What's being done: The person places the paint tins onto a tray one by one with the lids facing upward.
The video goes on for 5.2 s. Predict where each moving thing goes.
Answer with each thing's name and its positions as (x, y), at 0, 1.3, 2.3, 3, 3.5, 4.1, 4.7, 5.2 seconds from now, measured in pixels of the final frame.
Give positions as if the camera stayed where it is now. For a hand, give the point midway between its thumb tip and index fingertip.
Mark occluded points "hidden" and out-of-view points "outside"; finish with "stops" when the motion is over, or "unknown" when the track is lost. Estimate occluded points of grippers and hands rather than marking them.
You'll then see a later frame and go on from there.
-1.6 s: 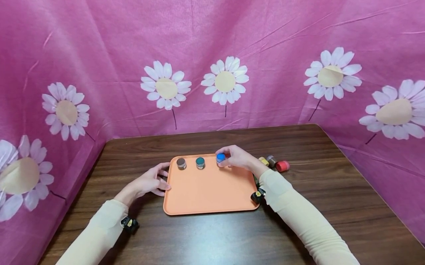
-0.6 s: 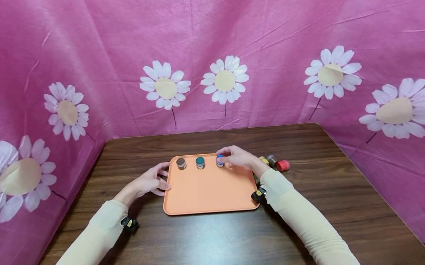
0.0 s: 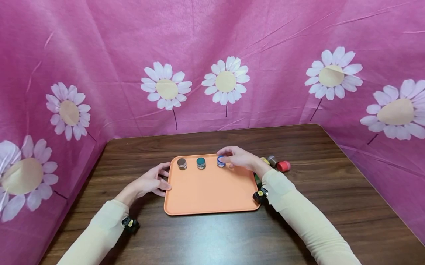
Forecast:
right hand: (222, 158) (264, 156) (286, 167) (285, 168) (285, 169) (286, 169) stops

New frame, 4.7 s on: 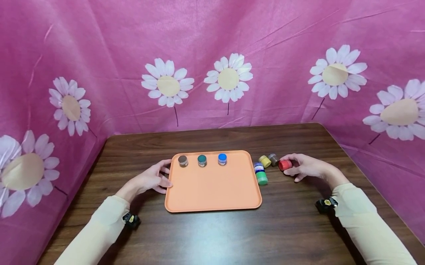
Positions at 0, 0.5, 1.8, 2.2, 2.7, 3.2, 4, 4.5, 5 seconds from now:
red paint tin: (286, 165) (288, 164) (275, 158) (270, 155) (257, 152) (246, 151) (242, 152) stops
right hand: (288, 169) (291, 168) (277, 162) (273, 159) (258, 157) (247, 155) stops

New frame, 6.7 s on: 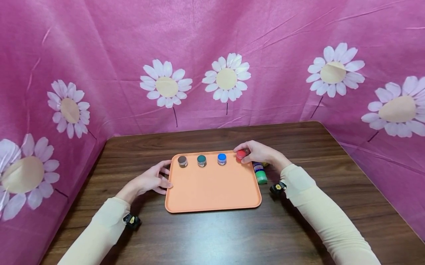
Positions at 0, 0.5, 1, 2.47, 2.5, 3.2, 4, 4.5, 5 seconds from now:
right hand: (242, 158) (242, 159) (242, 157) (270, 178) (270, 179) (266, 182) (266, 184) (265, 183) (262, 180)

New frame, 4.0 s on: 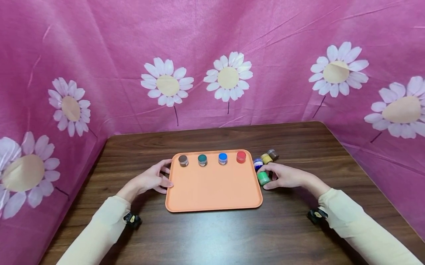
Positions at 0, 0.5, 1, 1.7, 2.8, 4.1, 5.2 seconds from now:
light green paint tin: (264, 178) (264, 178) (260, 175) (241, 165) (190, 156) (182, 187) (182, 182)
right hand: (267, 184) (266, 183) (263, 180) (244, 171) (191, 161) (182, 186) (183, 180)

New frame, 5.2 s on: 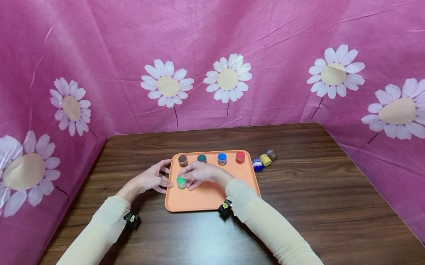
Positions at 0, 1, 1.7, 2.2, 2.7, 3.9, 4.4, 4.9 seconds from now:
right hand: (182, 180) (189, 175) (222, 168) (253, 163) (262, 164) (262, 160) (260, 165) (259, 168)

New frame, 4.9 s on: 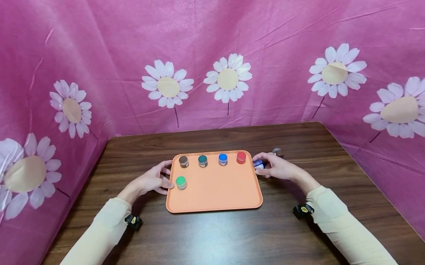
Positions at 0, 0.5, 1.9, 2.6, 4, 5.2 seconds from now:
dark blue paint tin: (258, 165) (259, 170) (237, 171) (212, 176) (202, 181) (202, 182)
right hand: (260, 169) (260, 175) (237, 176) (212, 181) (202, 188) (200, 183)

